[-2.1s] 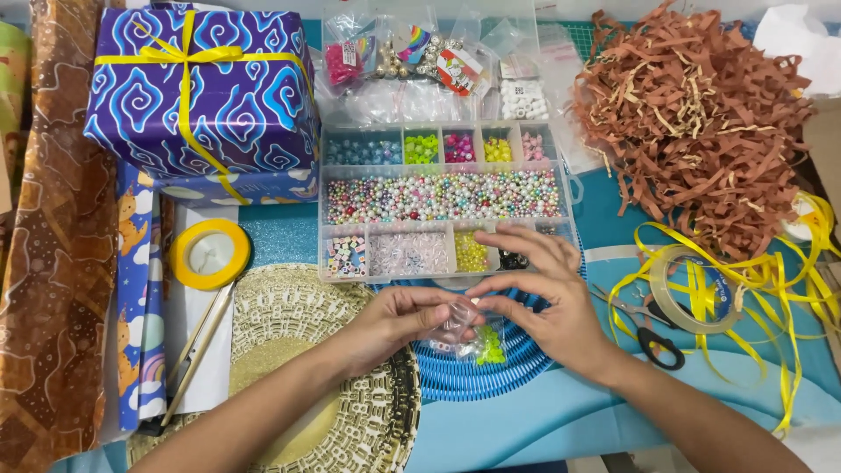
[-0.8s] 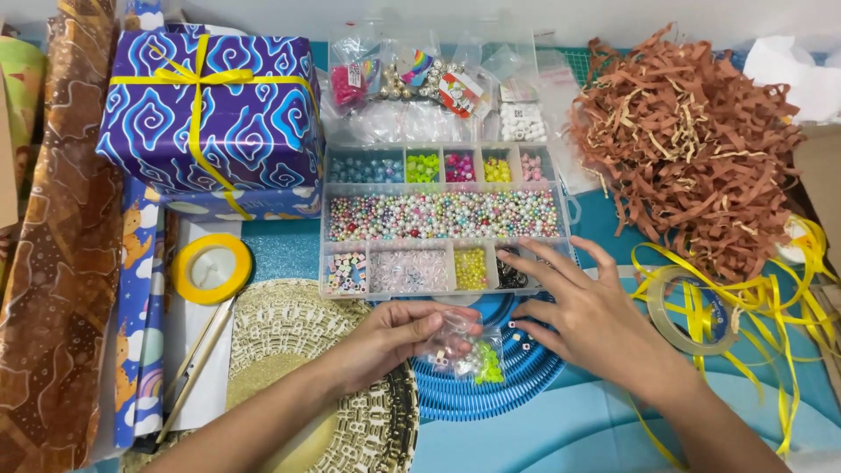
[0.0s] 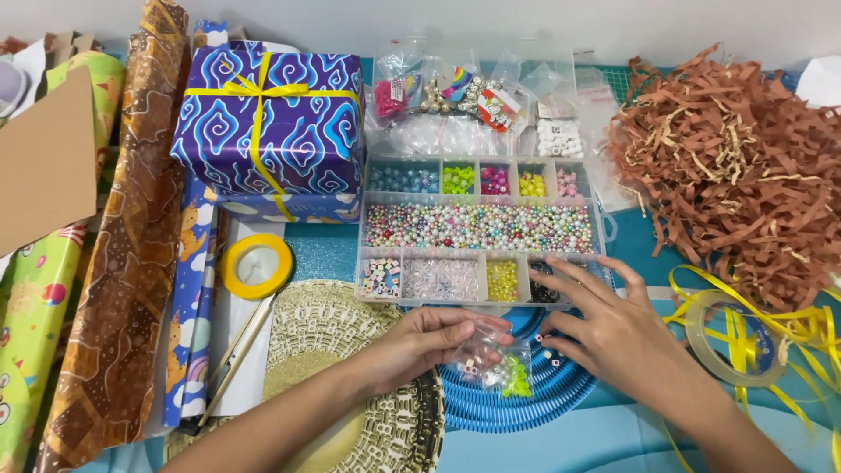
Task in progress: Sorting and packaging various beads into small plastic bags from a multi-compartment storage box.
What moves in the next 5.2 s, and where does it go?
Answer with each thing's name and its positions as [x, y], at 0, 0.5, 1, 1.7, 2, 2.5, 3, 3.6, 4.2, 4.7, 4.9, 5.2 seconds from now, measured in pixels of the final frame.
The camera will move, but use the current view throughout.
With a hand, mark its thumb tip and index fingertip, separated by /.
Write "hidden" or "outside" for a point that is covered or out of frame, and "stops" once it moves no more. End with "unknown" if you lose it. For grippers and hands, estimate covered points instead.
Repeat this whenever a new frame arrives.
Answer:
white cube bead: hidden hidden hidden hidden hidden hidden [550, 358] [518, 327] hidden hidden hidden hidden
white cube bead: hidden hidden hidden hidden hidden hidden hidden hidden [561, 354] [549, 326] [544, 312] hidden
left hand: [475, 330]/[504, 328] [475, 329]/[505, 326] [486, 352]/[512, 345] [477, 330]/[507, 327] [478, 332]/[508, 328] [484, 344]/[512, 342] [482, 334]/[510, 331] [486, 345]/[515, 340] [481, 334]/[509, 335] [479, 331]/[508, 331] [488, 344]/[514, 340] [489, 345]/[511, 340]
right hand: [545, 341]/[552, 337] [547, 346]/[561, 336] [524, 336]/[533, 328] [551, 344]/[549, 346] [537, 341]/[545, 338] [522, 337]/[509, 327] [549, 369]/[561, 353] [529, 331]/[522, 317] [563, 342]/[563, 333] [555, 352]/[549, 350] [543, 321]/[537, 307] [513, 343]/[504, 331]

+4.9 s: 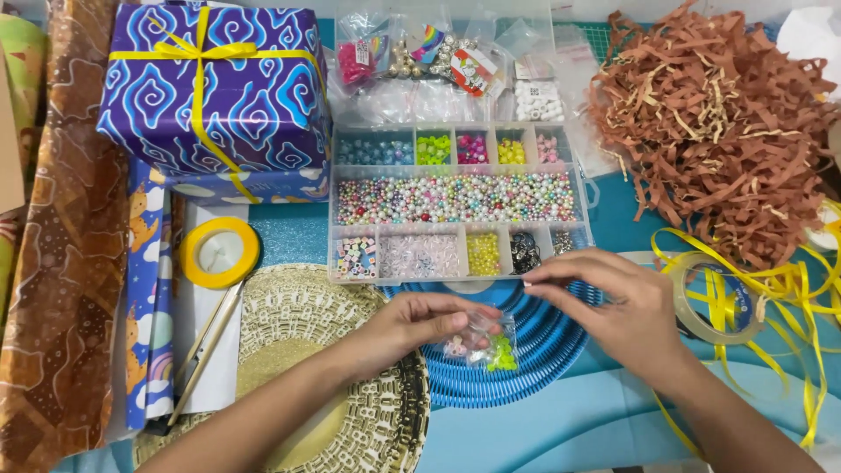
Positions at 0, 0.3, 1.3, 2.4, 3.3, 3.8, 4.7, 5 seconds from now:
small clear zip bag of mixed beads: [481, 340] [478, 343] [475, 342] [467, 349] [468, 346] [466, 350] [469, 345] [473, 344]
right hand: [527, 294]/[519, 279] [496, 317]/[486, 306] [493, 309]/[488, 302] [357, 269]/[337, 246] [350, 271]/[353, 255] [352, 271]/[365, 269] [349, 266]/[355, 263] [461, 251]/[450, 243]

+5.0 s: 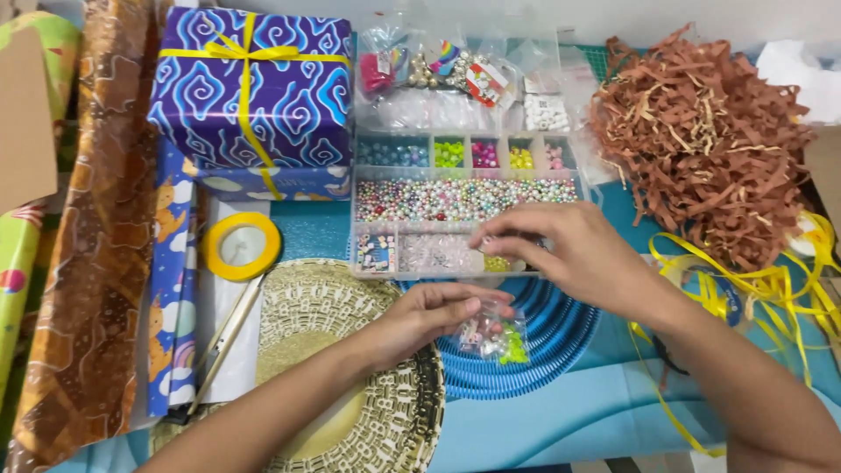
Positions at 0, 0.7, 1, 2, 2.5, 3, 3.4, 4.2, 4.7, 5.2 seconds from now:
white cube bead: hidden [551, 348] [542, 339] [513, 309] hidden hidden hidden hidden hidden hidden
white cube bead: hidden hidden hidden hidden hidden [520, 292] [508, 310] hidden hidden hidden
white cube bead: hidden hidden hidden hidden hidden hidden hidden [535, 345] [516, 317] hidden
left hand: [482, 303]/[507, 297] [482, 299]/[510, 295] [485, 293]/[511, 292] [490, 313]/[509, 306] [490, 303]/[514, 300] [491, 307]/[514, 304] [492, 316]/[511, 309] [486, 303]/[512, 301] [498, 329]/[515, 319] [483, 298]/[508, 299]
right hand: [487, 243]/[475, 236] [549, 317]/[543, 309] [548, 366]/[569, 352] [522, 309]/[518, 299] [548, 288]/[547, 281] [519, 286]/[530, 282] [516, 303]/[513, 300] [536, 347]/[541, 337] [526, 317]/[523, 305] [548, 329]/[556, 319]

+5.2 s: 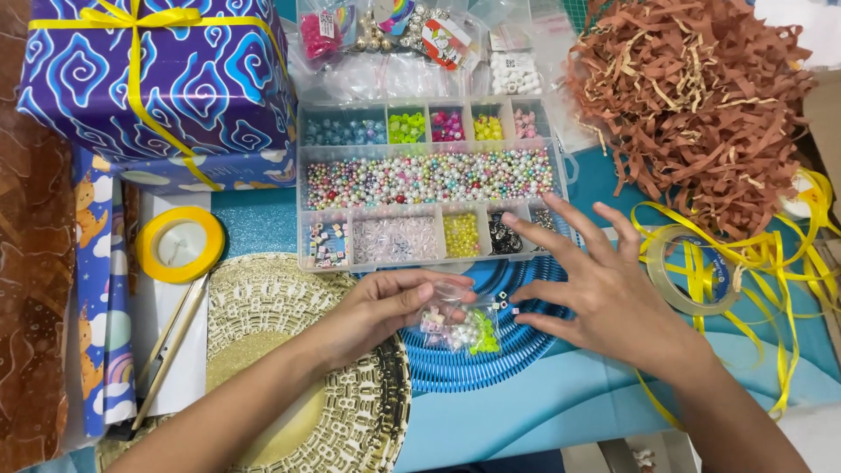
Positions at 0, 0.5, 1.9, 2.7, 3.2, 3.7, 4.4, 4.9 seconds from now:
white cube bead: [515, 311] [493, 289] hidden hidden hidden hidden hidden hidden
white cube bead: [495, 306] [495, 306] [472, 302] hidden hidden hidden hidden hidden
white cube bead: hidden hidden [499, 298] [498, 301] [468, 294] hidden hidden hidden
white cube bead: hidden hidden hidden hidden hidden hidden [466, 296] [429, 292]
left hand: [435, 291]/[466, 289] [447, 310]/[476, 302] [449, 316]/[475, 302] [439, 298]/[471, 290] [448, 306]/[474, 305] [438, 301]/[472, 289] [433, 302]/[467, 295] [426, 292]/[452, 279]
right hand: [513, 317]/[521, 307] [495, 292]/[499, 282] [480, 307]/[476, 294] [504, 303]/[512, 299] [478, 295]/[469, 284] [496, 304]/[494, 292] [474, 299]/[469, 282] [441, 298]/[427, 282]

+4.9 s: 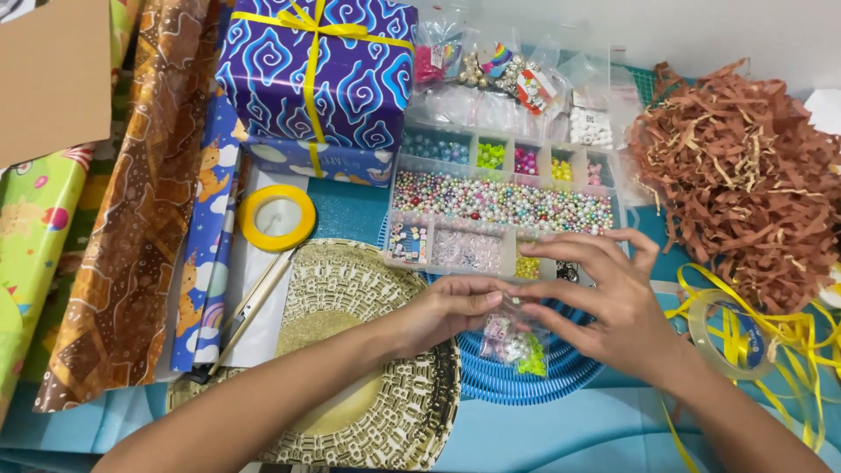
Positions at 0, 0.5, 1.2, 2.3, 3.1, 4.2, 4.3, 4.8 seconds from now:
small clear zip bag of mixed beads: [513, 342] [523, 336] [529, 346] stops
small empty clear zip bag: hidden hidden hidden hidden hidden [562, 302] [549, 303] [520, 330]
left hand: [502, 303]/[525, 296] [515, 299]/[539, 278] [500, 336]/[520, 329] [481, 302]/[512, 290] [524, 52]/[538, 59] [546, 304]/[545, 296] [537, 327]/[536, 315] [516, 333]/[514, 324]
right hand: [525, 308]/[516, 291] [566, 325]/[568, 310] [566, 366]/[553, 341] [573, 291]/[567, 280] [593, 304]/[598, 293] [571, 333]/[594, 262] [557, 324]/[570, 270] [533, 346]/[537, 321]

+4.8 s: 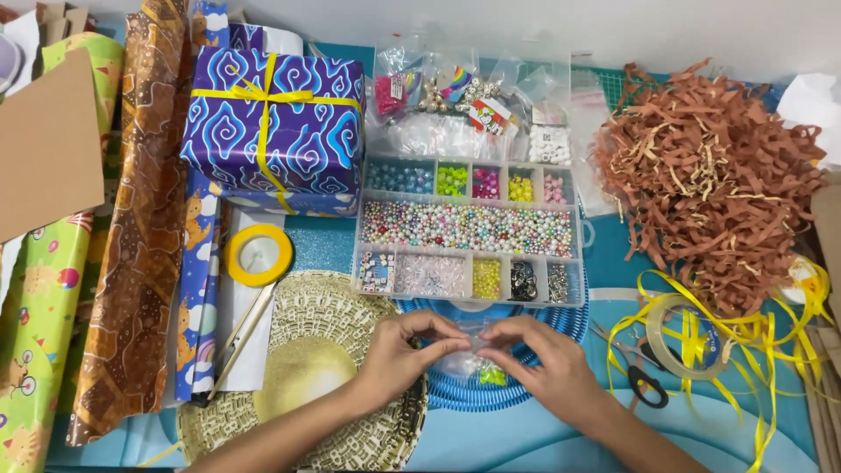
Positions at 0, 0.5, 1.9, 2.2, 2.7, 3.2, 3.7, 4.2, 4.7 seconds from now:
small empty clear zip bag: [470, 344] [474, 342] [478, 371] [486, 364] [482, 346] [470, 332] [479, 344] [470, 345] [467, 351]
dark metal key ring: hidden hidden hidden hidden hidden [551, 271] [490, 327] [478, 319] [472, 338]
left hand: [466, 348]/[466, 339] [469, 353]/[471, 345] [483, 393]/[499, 369] [486, 381]/[498, 364] [470, 358]/[486, 333] [460, 329]/[479, 323] [466, 343]/[487, 326] [460, 342]/[485, 326] [460, 344]/[482, 335]
right hand: [483, 358]/[485, 336] [484, 361]/[487, 339] [480, 385]/[469, 373] [498, 377]/[493, 365] [530, 279]/[536, 275] [558, 278]/[558, 272] [511, 335]/[495, 318] [504, 323]/[492, 305] [485, 338]/[485, 334]

